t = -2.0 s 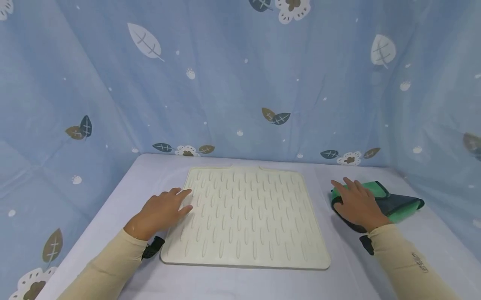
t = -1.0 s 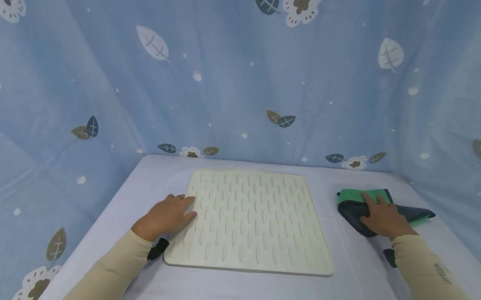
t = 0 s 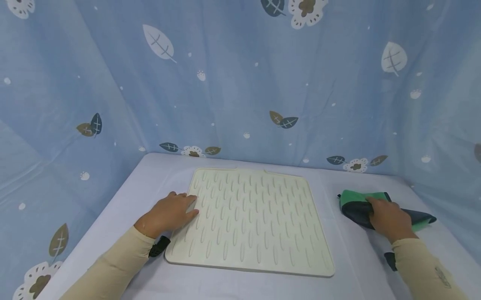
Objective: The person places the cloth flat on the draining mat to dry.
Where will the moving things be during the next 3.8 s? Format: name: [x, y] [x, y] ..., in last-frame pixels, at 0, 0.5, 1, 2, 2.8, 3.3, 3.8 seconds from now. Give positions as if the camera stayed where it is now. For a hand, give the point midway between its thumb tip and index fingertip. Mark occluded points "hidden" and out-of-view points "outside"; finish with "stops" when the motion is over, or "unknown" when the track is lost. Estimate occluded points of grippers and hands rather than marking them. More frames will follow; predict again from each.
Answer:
green and gray cloth: [382, 211] [371, 207] [354, 203] [326, 197] [308, 192] [294, 190] [284, 187]
right hand: [373, 209] [364, 204] [354, 200] [332, 193] [316, 187] [302, 185] [290, 182]

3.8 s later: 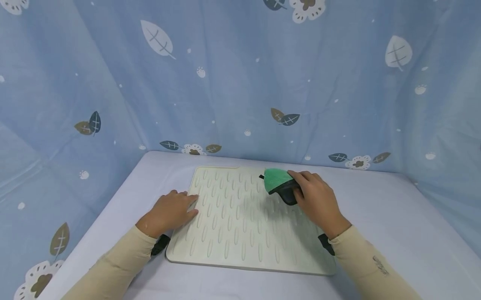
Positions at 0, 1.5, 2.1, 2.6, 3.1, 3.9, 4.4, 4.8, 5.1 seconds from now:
green and gray cloth: [286, 186] [263, 194] [263, 197] stops
left hand: [194, 207] [194, 207] [194, 206] [194, 206] [196, 207] [241, 209] [238, 216] [235, 220] [234, 220]
right hand: [292, 181] [256, 192] [254, 202] [260, 210] [260, 211] [265, 205] [266, 216] [264, 220] [265, 220]

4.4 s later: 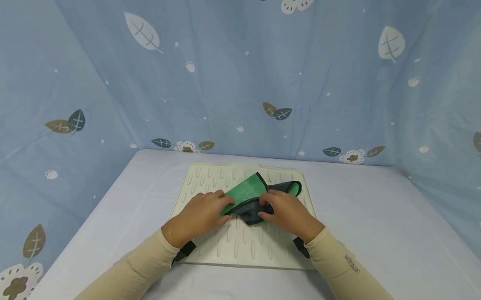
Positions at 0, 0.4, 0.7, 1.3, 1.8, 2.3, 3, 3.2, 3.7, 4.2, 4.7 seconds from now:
green and gray cloth: [257, 197] [256, 197] [256, 197] [256, 197] [256, 196] [255, 196] [251, 194] [250, 195] stops
left hand: [230, 214] [227, 218] [226, 219] [227, 215] [224, 211] [217, 208] [209, 204] [206, 202] [200, 194] [195, 184] [205, 190]

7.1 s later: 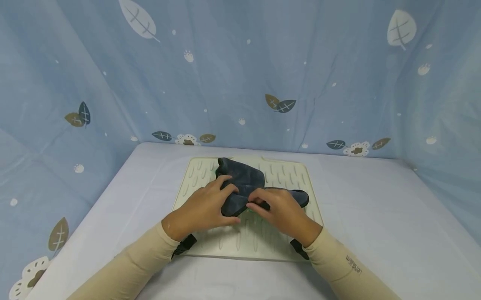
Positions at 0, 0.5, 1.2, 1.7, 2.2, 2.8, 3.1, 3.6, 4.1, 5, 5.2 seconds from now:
green and gray cloth: [250, 187] [250, 187] [248, 187] [244, 190] [241, 195] [240, 200] [239, 202] [239, 205] stops
left hand: [238, 207] [230, 205] [225, 207] [216, 221] [205, 227] [193, 230] [187, 230] [201, 229] [206, 234] stops
right hand: [247, 208] [247, 210] [247, 214] [249, 219] [256, 217] [252, 235] [246, 242] [245, 250] [243, 247] [268, 203] [266, 204]

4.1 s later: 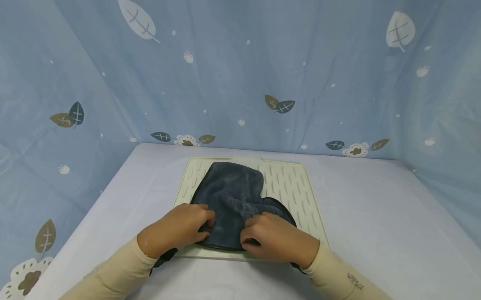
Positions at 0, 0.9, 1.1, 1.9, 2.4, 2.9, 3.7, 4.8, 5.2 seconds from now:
left hand: [206, 236] [206, 237] [206, 236] [206, 236] [206, 236] [207, 236] [206, 236] [208, 218] [203, 205]
right hand: [243, 249] [267, 204] [265, 205] [272, 207] [276, 210] [270, 209] [283, 202] [279, 198] [278, 197]

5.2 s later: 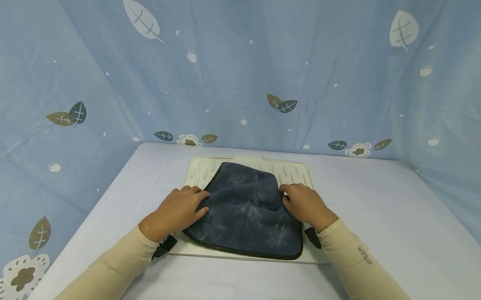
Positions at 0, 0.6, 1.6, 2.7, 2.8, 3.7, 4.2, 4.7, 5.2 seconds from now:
left hand: [206, 204] [201, 207] [202, 206] [205, 207] [205, 207] [205, 207] [212, 195] [221, 179] [218, 174]
right hand: [280, 196] [282, 195] [284, 196] [296, 192] [293, 191] [289, 185] [287, 188] [285, 187] [289, 189]

